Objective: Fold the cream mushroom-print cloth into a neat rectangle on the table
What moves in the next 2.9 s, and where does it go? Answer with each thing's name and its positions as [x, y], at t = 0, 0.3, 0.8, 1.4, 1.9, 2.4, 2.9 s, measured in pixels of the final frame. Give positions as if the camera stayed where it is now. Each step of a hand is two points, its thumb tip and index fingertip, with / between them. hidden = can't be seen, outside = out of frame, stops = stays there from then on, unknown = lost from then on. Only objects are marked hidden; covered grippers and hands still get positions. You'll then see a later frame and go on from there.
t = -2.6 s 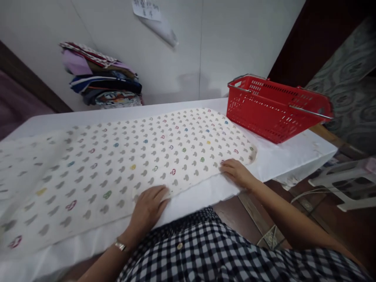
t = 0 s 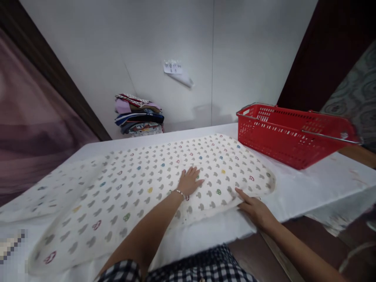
left hand: [204, 180]/[201, 171] [204, 181]/[200, 172] [201, 185]/[201, 177] [207, 205]/[207, 209] [207, 203]/[206, 205] [214, 221]/[211, 214] [184, 187]/[182, 178]
right hand: [245, 207]/[237, 207] [249, 208]/[241, 209] [249, 210]/[243, 208] [245, 210]/[241, 209] [223, 214]/[219, 211] [230, 222]/[221, 220] [232, 226]/[220, 224]

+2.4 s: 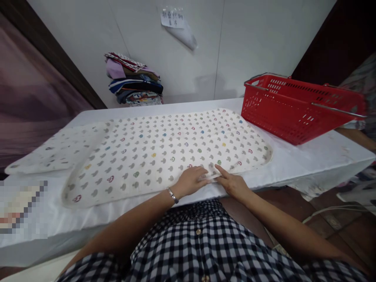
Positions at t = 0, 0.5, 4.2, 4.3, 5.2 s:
left hand: [210, 179]/[208, 175] [184, 153]/[182, 146] [175, 134]/[174, 128] [173, 144]/[174, 139] [172, 180]/[173, 180]
right hand: [223, 181]/[215, 180] [225, 185]/[214, 183] [217, 185]/[212, 178] [219, 185]/[211, 179] [214, 180]/[208, 175]

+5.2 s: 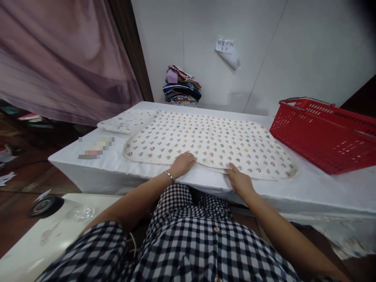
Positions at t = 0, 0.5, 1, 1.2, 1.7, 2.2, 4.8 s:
left hand: [196, 161]/[195, 163] [195, 160]/[195, 163] [192, 168]/[195, 167] [184, 166]/[190, 165] [161, 162]/[159, 162] [178, 170]/[178, 170] unknown
right hand: [231, 175]/[226, 171] [205, 166]/[204, 166] [203, 173]/[201, 171] [203, 173]/[201, 172] [201, 172]/[198, 171] [189, 168]/[188, 168] [189, 118]/[190, 118]

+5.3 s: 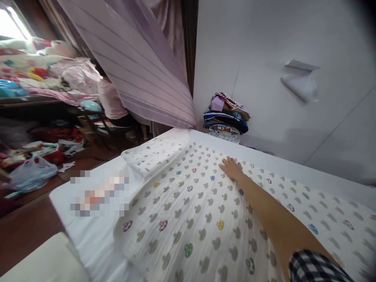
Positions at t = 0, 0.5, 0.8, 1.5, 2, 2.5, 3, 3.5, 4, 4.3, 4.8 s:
cream mushroom-print cloth: [245, 211] [247, 214] [253, 235] [262, 260] [262, 259] [261, 264] [254, 253] [254, 241] [252, 240] [252, 237] [256, 249]
right hand: [221, 164]/[222, 160] [215, 199]/[215, 188] outside/[231, 267] outside outside outside outside outside outside outside outside

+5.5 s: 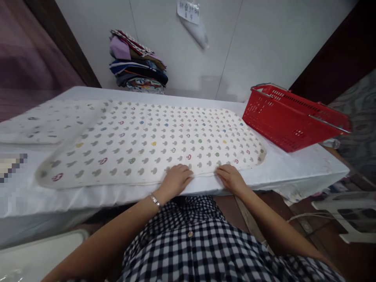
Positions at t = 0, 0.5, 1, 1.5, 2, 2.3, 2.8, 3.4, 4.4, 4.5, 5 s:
cream mushroom-print cloth: [169, 136] [171, 137] [171, 136] [171, 135] [170, 132] [170, 132] [171, 132] [170, 132] [173, 132] [174, 132] [176, 132]
left hand: [192, 177]/[191, 177] [200, 174]/[199, 174] [201, 175]/[199, 178] [205, 179]/[204, 177] [201, 175]/[205, 176] [200, 174]/[205, 176] [201, 175]/[206, 176] [201, 174]/[208, 174] [263, 151]/[264, 152] [261, 147]/[263, 148] [271, 157]/[272, 157]
right hand: [220, 174]/[215, 172] [220, 170]/[216, 170] [224, 175]/[218, 173] [225, 175]/[220, 172] [263, 163]/[259, 160] [267, 158]/[266, 161] unknown

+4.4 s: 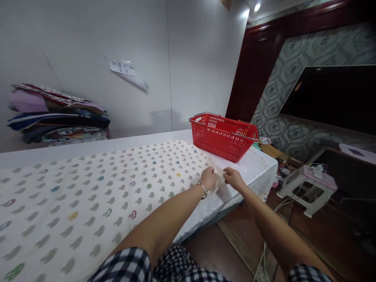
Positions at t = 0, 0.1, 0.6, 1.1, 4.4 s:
left hand: [213, 174]/[215, 174] [210, 170]/[213, 170] [221, 177]/[223, 176] [224, 181]/[224, 178] [131, 186]/[134, 182]
right hand: [224, 175]/[222, 173] [225, 175]/[224, 173] [224, 174]/[223, 171] [223, 172]/[222, 170] [193, 151]/[195, 152]

